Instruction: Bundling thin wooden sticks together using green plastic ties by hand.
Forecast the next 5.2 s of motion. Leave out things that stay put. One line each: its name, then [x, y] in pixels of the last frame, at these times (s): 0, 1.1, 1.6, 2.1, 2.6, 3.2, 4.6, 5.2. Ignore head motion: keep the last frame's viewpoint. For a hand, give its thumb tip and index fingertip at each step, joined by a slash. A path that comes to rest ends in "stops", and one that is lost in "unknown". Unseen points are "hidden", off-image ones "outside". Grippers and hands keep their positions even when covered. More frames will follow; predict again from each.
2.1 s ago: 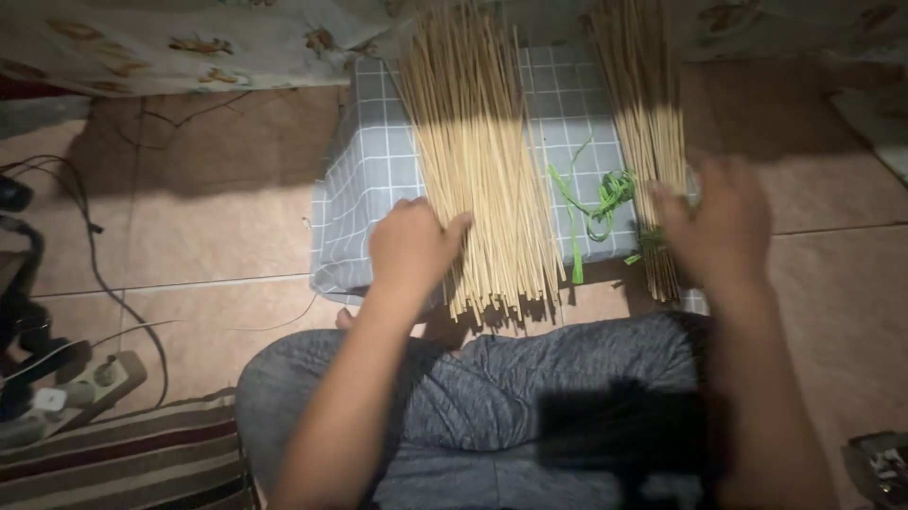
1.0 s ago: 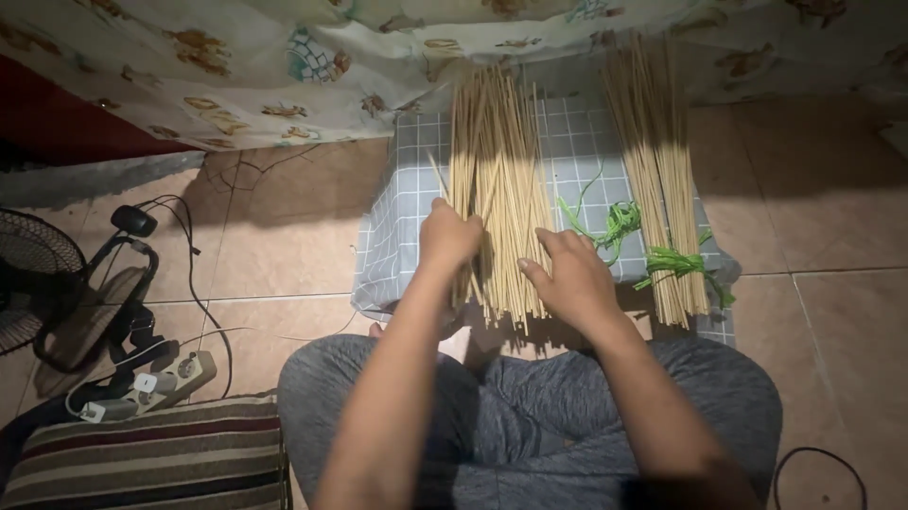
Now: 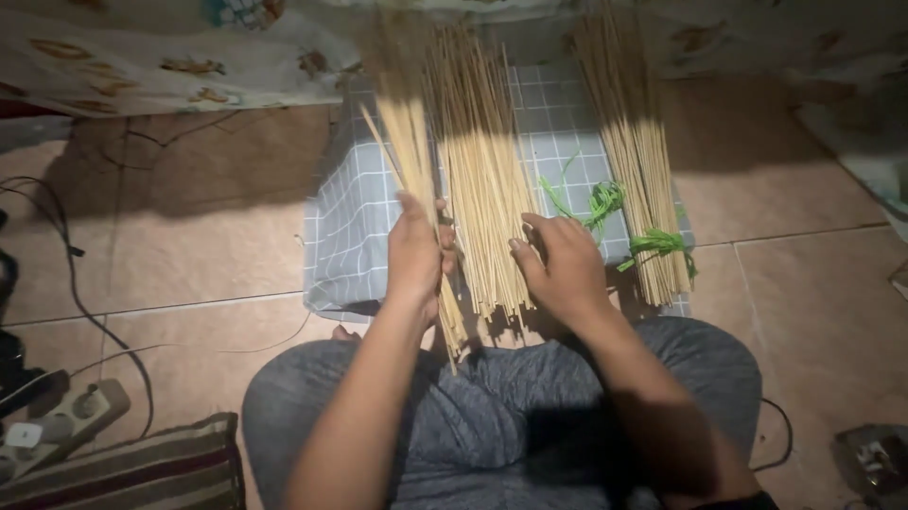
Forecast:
bunch of thin wooden sticks: [416, 177] [415, 171] [423, 171] [386, 164] [414, 146] [399, 152] [364, 182] [406, 157]
left hand: [395, 194]/[445, 211] [439, 203]/[442, 212] [457, 201]/[451, 192] [430, 184]/[425, 188] [444, 174]/[433, 195] [439, 178]/[445, 183] [438, 194]/[436, 191] [446, 177]/[440, 209]
right hand: [516, 243]/[526, 221] [496, 230]/[505, 206] [490, 248]/[490, 223] [519, 242]/[513, 229] [491, 263]/[505, 236] [533, 263]/[528, 227] [465, 268]/[452, 231] [522, 249]/[530, 213]

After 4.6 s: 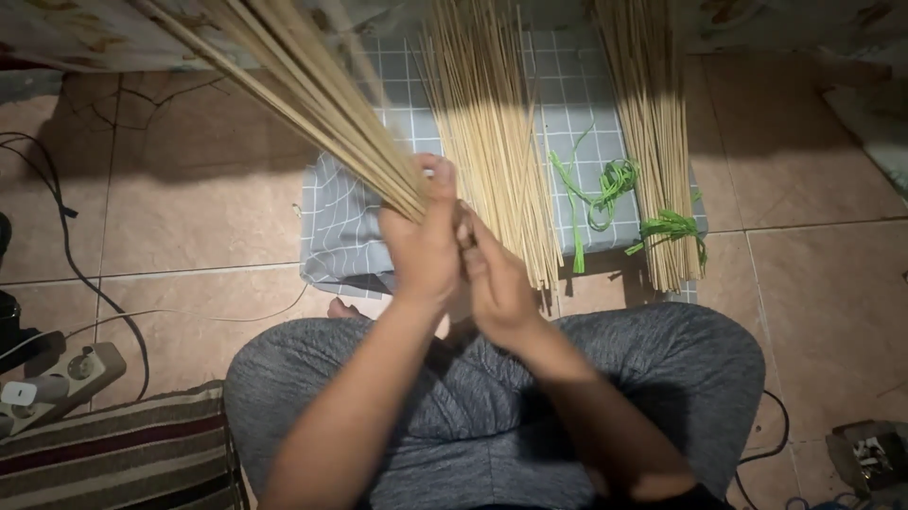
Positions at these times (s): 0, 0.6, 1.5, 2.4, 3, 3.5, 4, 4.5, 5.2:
bunch of thin wooden sticks: [362, 149] [407, 124] [374, 123] [392, 136] [352, 148] [359, 126] [419, 116] [547, 126] [449, 138]
long green plastic tie: [613, 181] [613, 181] [613, 181] [613, 181] [613, 181] [613, 181] [618, 186] [590, 202] [530, 228]
left hand: [441, 165]/[438, 163] [449, 148]/[441, 182] [427, 147]/[428, 135] [453, 159]/[462, 132] [462, 181]/[483, 192] [442, 160]/[453, 173] [456, 155]/[459, 159] [574, 224]/[565, 216] [514, 191]/[520, 207]
right hand: [465, 245]/[453, 206] [525, 230]/[534, 192] [494, 230]/[507, 226] [511, 257]/[508, 253] [549, 227]/[487, 229] [506, 217]/[499, 213] [620, 214]/[607, 193] [586, 232]/[591, 220] [543, 241]/[546, 238]

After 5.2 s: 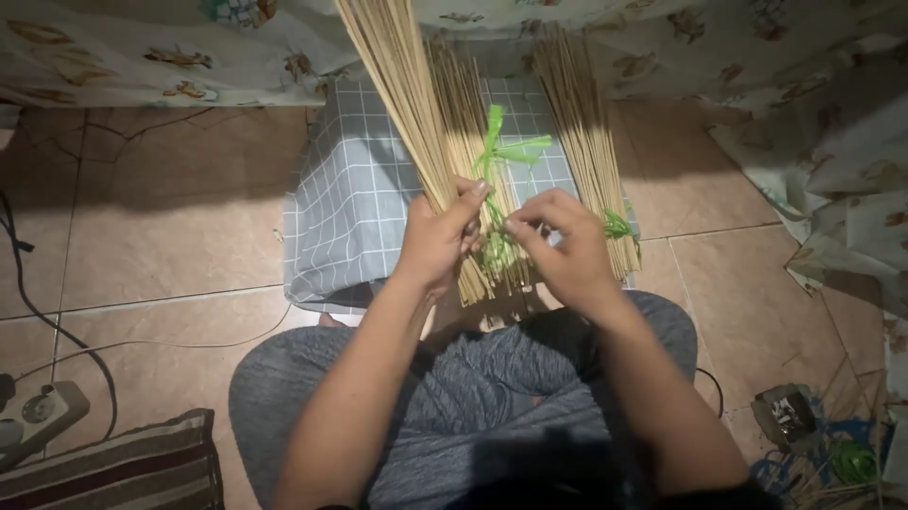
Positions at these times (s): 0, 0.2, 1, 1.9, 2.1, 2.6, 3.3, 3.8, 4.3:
bunch of thin wooden sticks: [423, 142] [419, 144] [335, 125] [291, 130] [281, 132] [399, 133] [374, 142] [365, 136] [299, 202]
long green plastic tie: [495, 213] [491, 218] [500, 199] [581, 213] [575, 232] [490, 230] [490, 196] [571, 261] [479, 239]
left hand: [479, 184]/[485, 199] [480, 180]/[480, 200] [395, 170]/[392, 177] [354, 146]/[370, 155] [346, 144]/[360, 154] [452, 179]/[454, 198] [430, 181]/[433, 205] [463, 190]/[477, 210] [445, 293]/[451, 229]
right hand: [506, 226]/[508, 224] [497, 232]/[495, 221] [638, 258]/[634, 223] [830, 278]/[831, 266] [799, 283]/[818, 288] [508, 249]/[504, 201] [471, 240]/[469, 221] [438, 263]/[447, 269] [466, 281]/[474, 285]

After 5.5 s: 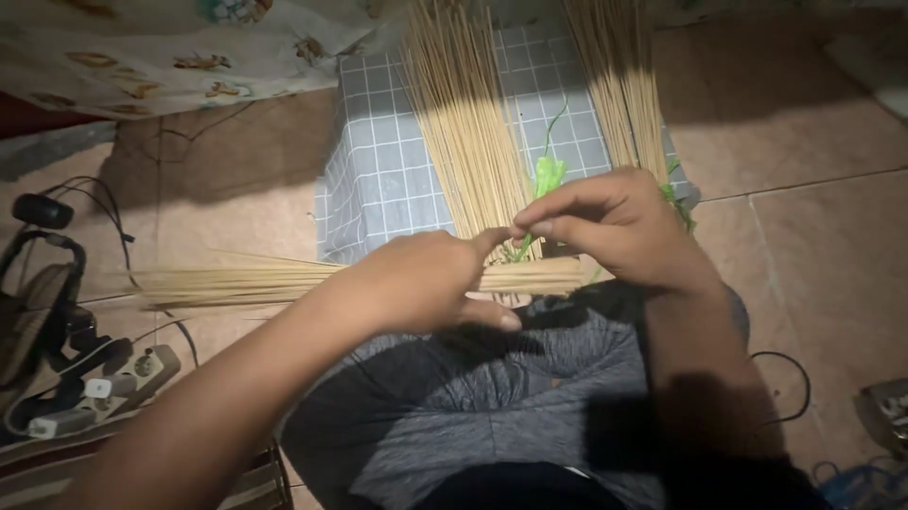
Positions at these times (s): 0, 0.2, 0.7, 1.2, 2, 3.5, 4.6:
bunch of thin wooden sticks: [355, 283] [370, 286] [377, 252] [386, 238] [353, 219] [349, 298] [268, 259]
long green plastic tie: [536, 213] [534, 215] [481, 155] [487, 219] [460, 215] [528, 255] [462, 236]
left hand: [512, 319]/[493, 232] [519, 313]/[498, 288] [499, 218]/[493, 230] [485, 194]/[480, 208] [427, 167]/[421, 159] [519, 354]/[499, 281] [400, 197]/[413, 199]
right hand: [541, 230]/[522, 216] [540, 235]/[519, 227] [510, 265]/[503, 216] [495, 261]/[482, 251] [494, 284]/[480, 278] [537, 247]/[513, 251] [536, 358]/[524, 332]

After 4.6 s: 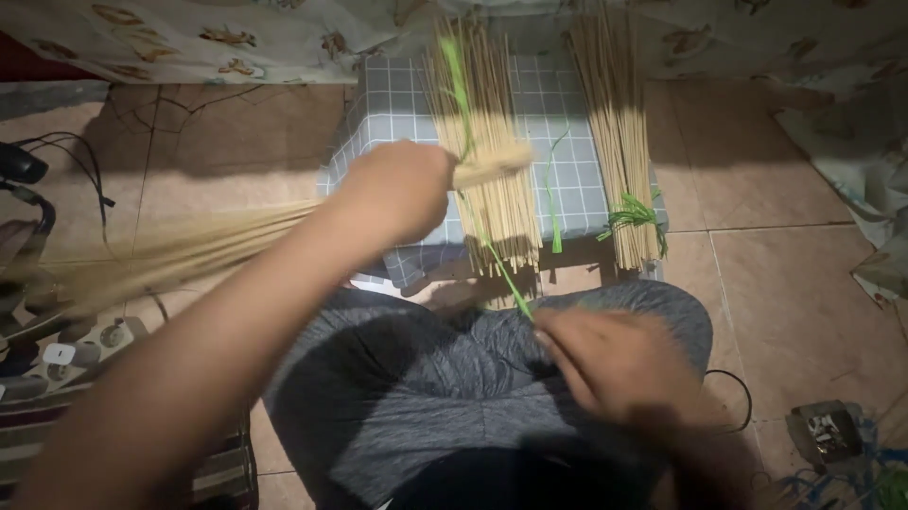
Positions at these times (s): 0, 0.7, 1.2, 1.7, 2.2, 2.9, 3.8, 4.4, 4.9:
bunch of thin wooden sticks: [291, 229] [273, 247] [331, 269] [317, 258] [320, 258] [321, 272] [285, 257] [294, 265] [327, 297]
long green plastic tie: [482, 227] [477, 220] [529, 281] [528, 302] [527, 317] [523, 308] [494, 302] [511, 312] [491, 258]
left hand: [425, 186]/[434, 190] [433, 227]/[423, 220] [478, 262]/[476, 277] [474, 269]/[477, 288] [488, 302]/[470, 308] [473, 304]/[467, 300] [458, 280]/[443, 287] [462, 287]/[467, 304] [462, 262]/[455, 240]
right hand: [545, 343]/[535, 318] [492, 316]/[482, 314] [540, 293]/[532, 287] [547, 239]/[525, 225] [559, 253]/[542, 237] [504, 289]/[495, 282] [562, 337]/[567, 313] [562, 264]/[561, 257] [510, 304]/[506, 307]

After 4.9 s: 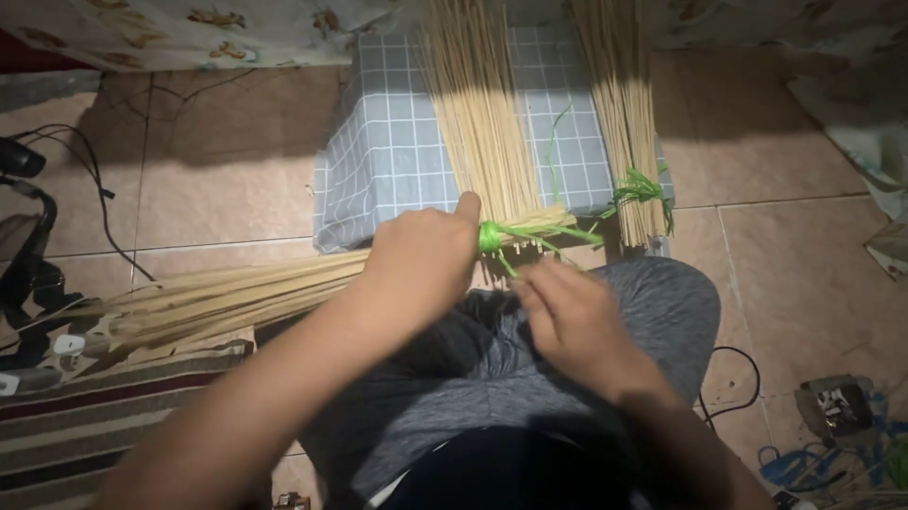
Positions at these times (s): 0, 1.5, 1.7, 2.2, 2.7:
bunch of thin wooden sticks: [326, 279] [450, 280] [447, 283] [454, 291] [449, 298]
long green plastic tie: [492, 237] [487, 155] [482, 173] [480, 179] [478, 169]
left hand: [463, 241]/[455, 219] [493, 163]/[486, 165] [477, 157]/[479, 160] [465, 150]/[475, 149] [492, 159]/[494, 163]
right hand: [512, 283]/[508, 287] [494, 166]/[493, 192] [491, 173]/[486, 199] [498, 165]/[489, 180] [485, 178]/[469, 168]

